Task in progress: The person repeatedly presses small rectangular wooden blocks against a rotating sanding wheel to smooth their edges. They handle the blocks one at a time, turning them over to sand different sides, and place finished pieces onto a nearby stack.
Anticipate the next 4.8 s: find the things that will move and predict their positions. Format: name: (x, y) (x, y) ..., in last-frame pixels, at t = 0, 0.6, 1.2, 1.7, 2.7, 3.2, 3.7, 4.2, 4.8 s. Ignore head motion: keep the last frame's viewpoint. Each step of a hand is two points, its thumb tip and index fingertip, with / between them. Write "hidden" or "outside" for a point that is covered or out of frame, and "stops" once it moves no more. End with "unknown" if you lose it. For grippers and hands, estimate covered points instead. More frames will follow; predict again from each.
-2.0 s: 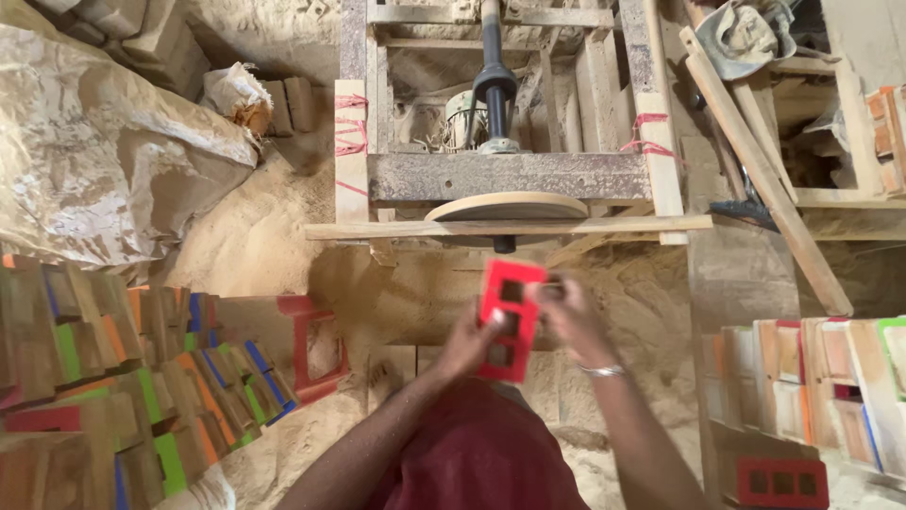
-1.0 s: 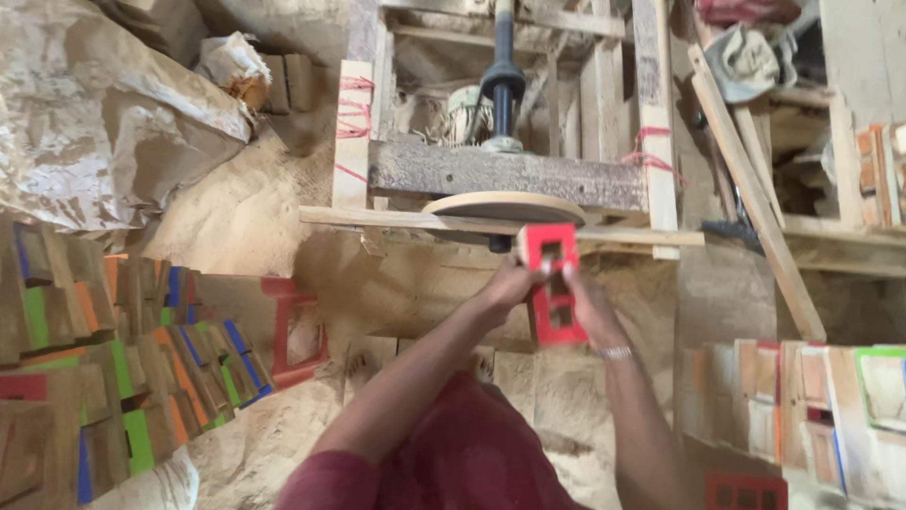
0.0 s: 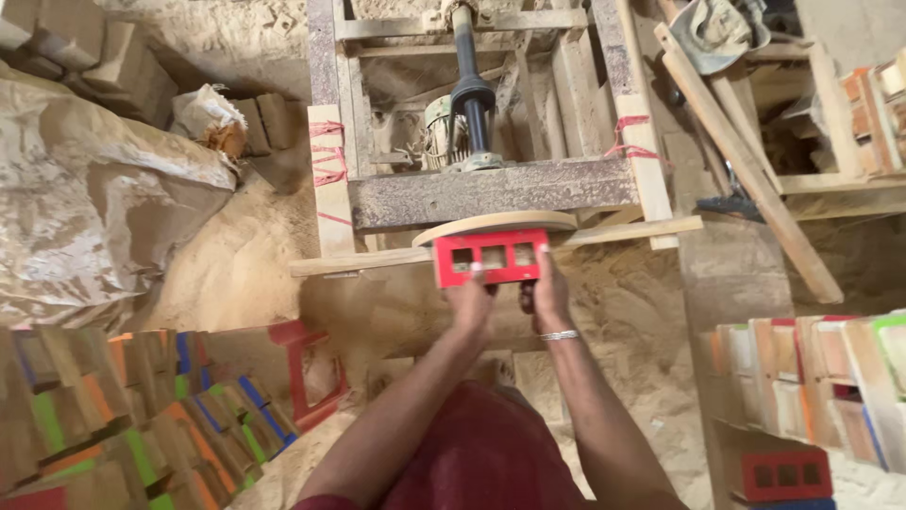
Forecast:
red-topped wooden block with three holes: (491, 258) (557, 354) (473, 291) (552, 279) (495, 292) (490, 316) (473, 295) (491, 324) (501, 285)
left hand: (479, 273)/(467, 276) (536, 362)/(514, 324) (463, 276)/(473, 284) (541, 263)/(538, 270) (468, 262)/(486, 268) (478, 310)/(479, 308) (438, 308)/(458, 309) (441, 324)/(438, 302) (468, 268)/(485, 267)
right hand: (545, 248)/(531, 275) (565, 345)/(575, 335) (492, 273)/(471, 287) (571, 263)/(551, 274) (543, 305)/(521, 304) (524, 278)/(507, 275) (505, 260)/(488, 274) (529, 325)/(520, 313) (541, 284)/(524, 290)

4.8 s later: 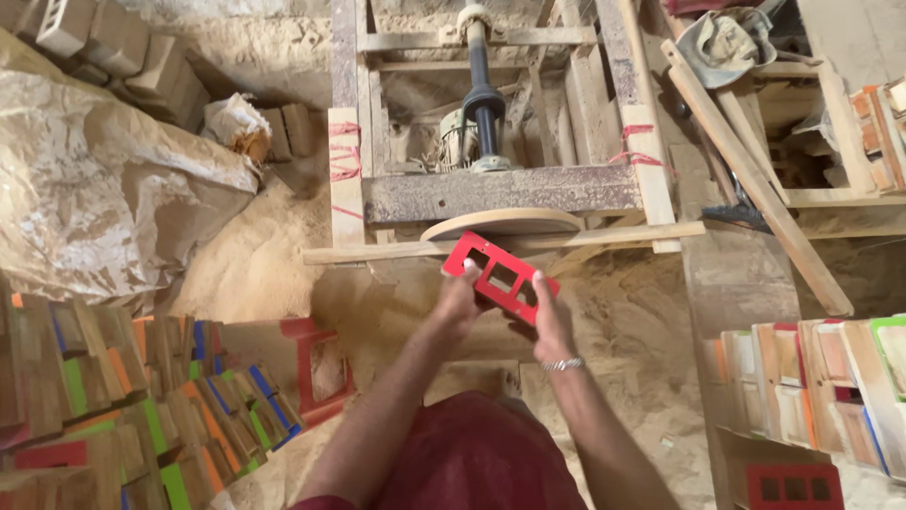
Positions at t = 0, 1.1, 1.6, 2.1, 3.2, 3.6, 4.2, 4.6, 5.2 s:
red-topped wooden block with three holes: (501, 278) (469, 280) (502, 321) (519, 298) (526, 213) (623, 228) outside outside outside
left hand: (469, 262)/(487, 262) (431, 281)/(452, 284) (469, 356)/(443, 336) (455, 335)/(439, 335) (497, 228)/(503, 225) (535, 238)/(557, 240) (647, 404)/(663, 433) (625, 441)/(609, 464) (468, 342)/(449, 346)
right hand: (538, 274)/(523, 282) (511, 251)/(499, 266) (550, 316)/(528, 307) (574, 308)/(538, 293) (563, 228)/(552, 228) (640, 250)/(619, 241) outside/(759, 478) outside (735, 505)/(753, 491)

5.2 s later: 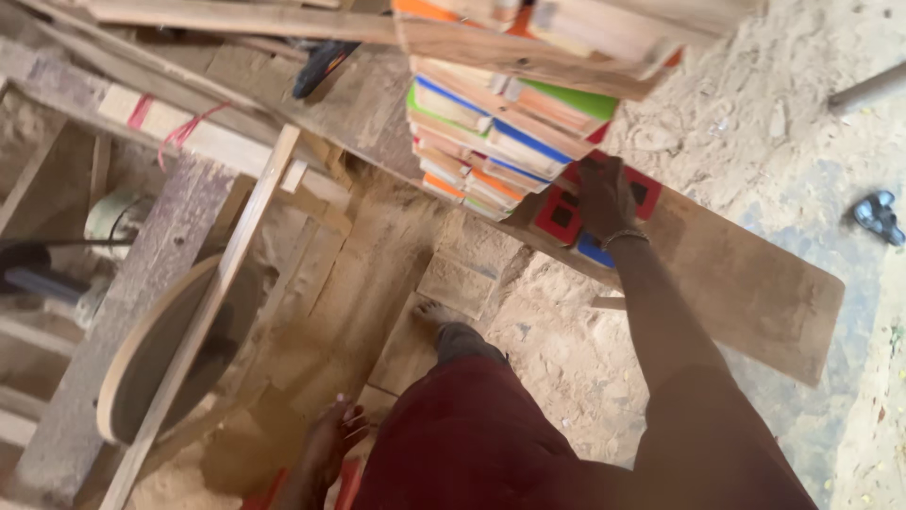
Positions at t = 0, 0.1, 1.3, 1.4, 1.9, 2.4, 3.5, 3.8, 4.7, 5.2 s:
red-topped wooden block with three holes: (612, 186) (610, 184) hidden hidden hidden hidden (620, 120) stops
red-topped wooden block with three holes: hidden hidden outside outside outside (271, 500) (259, 298) (317, 384) (290, 364) (319, 413)
left hand: (343, 395)/(351, 404) (334, 407)/(341, 417) outside outside outside outside (287, 315)/(292, 316) (329, 425)/(300, 422) (275, 373)/(297, 367) (295, 439)/(285, 415)
right hand: (583, 194)/(577, 170) (581, 191)/(575, 166) (370, 421)/(357, 406) (374, 415)/(362, 398) outside (281, 474)/(295, 470) (240, 260)/(268, 274) (296, 364)/(307, 335) (266, 354)/(286, 364) (286, 388)/(295, 371)

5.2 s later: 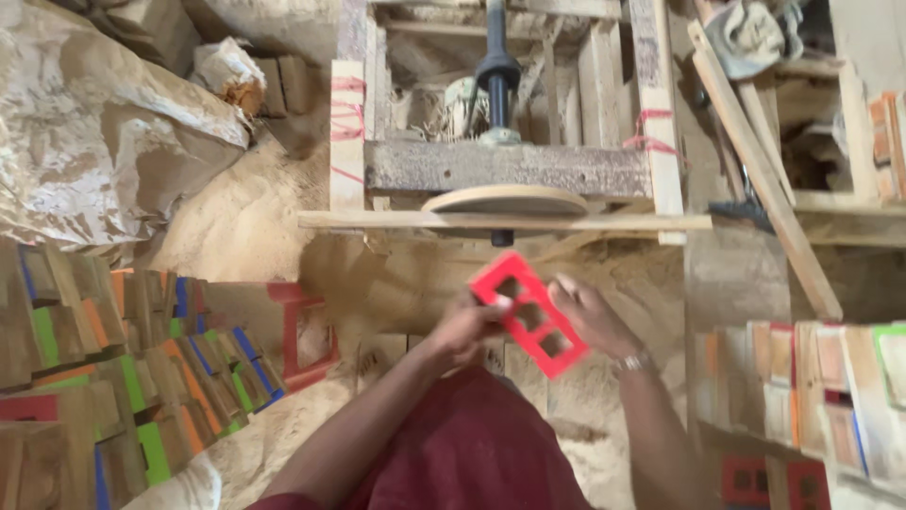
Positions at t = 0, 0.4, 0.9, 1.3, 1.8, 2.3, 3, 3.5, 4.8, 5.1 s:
red-topped wooden block with three holes: (529, 313) (440, 242) (505, 227) (600, 226) (505, 291) (501, 267) (548, 317) (524, 250) (473, 269) (460, 266)
left hand: (507, 301)/(510, 283) (420, 255)/(415, 241) (492, 241)/(476, 224) (577, 248)/(573, 245) (492, 286)/(498, 283) (490, 258)/(491, 266) (520, 301)/(524, 290) (489, 242)/(503, 242) (433, 282)/(451, 287) (423, 264)/(428, 265)
right hand: (558, 285)/(546, 279) (496, 237)/(474, 260) (563, 221)/(544, 246) (663, 223)/(635, 232) (521, 269)/(512, 287) (518, 248)/(499, 267) (570, 292)/(573, 310) (571, 244)/(548, 255) (511, 232)/(506, 237) (514, 255)/(500, 264)

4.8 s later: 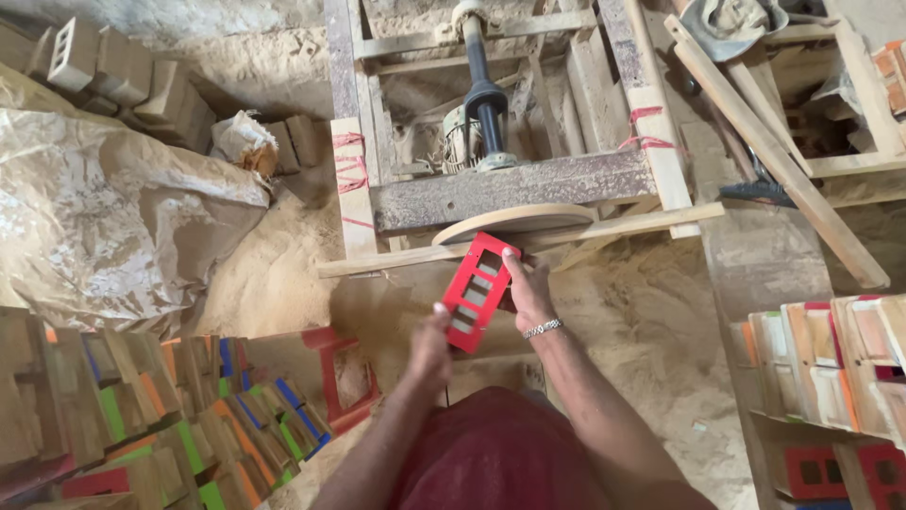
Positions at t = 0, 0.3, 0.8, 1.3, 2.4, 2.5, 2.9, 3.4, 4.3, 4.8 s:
red-topped wooden block with three holes: (477, 290) (463, 292) (533, 279) (511, 290) (487, 292) (478, 289) (554, 336) outside hidden hidden
left hand: (440, 307)/(459, 310) (427, 291)/(434, 291) (491, 268)/(505, 263) (488, 254)/(502, 263) (447, 305)/(467, 304) (436, 294)/(448, 292) (505, 366)/(491, 334) (598, 465)/(621, 431) (294, 394)/(299, 373) outside
right hand: (509, 251)/(506, 256) (514, 274)/(502, 283) (565, 261)/(556, 265) (548, 303)/(525, 306) (514, 250)/(518, 270) (512, 249)/(506, 269) (570, 329)/(544, 328) outside (555, 386)/(565, 368) (442, 389)/(442, 362)

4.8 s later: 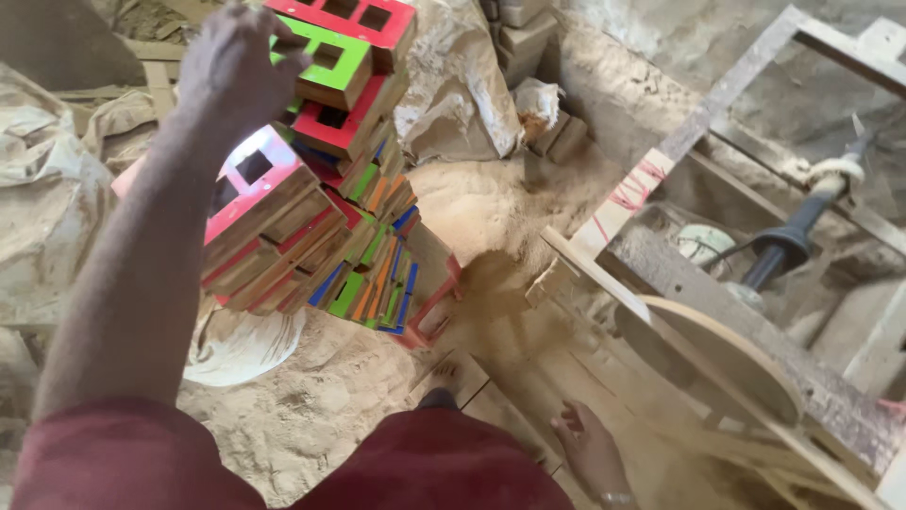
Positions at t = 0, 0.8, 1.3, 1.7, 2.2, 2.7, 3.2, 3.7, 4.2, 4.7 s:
red-topped wooden block with three holes: (246, 178) (254, 188) (522, 336) (616, 413) (630, 318) (695, 378) (735, 499) (644, 382) (707, 435) (651, 426)
left hand: (309, 57)/(282, 34) (281, 220)/(266, 187) (514, 308)/(492, 306) (572, 408)/(572, 409) (611, 310)/(611, 315) (680, 371)/(671, 373) (675, 479)/(661, 462) (642, 359)/(640, 371) (698, 420)/(683, 421) (640, 406)/(645, 396)
right hand: (558, 421)/(570, 403) (584, 446)/(593, 428) (553, 445)/(594, 389) (653, 458)/(646, 439) (684, 351)/(647, 350) (760, 414)/(716, 417) outside (676, 380)/(645, 367) (745, 432)/(713, 423) (706, 452)/(701, 435)

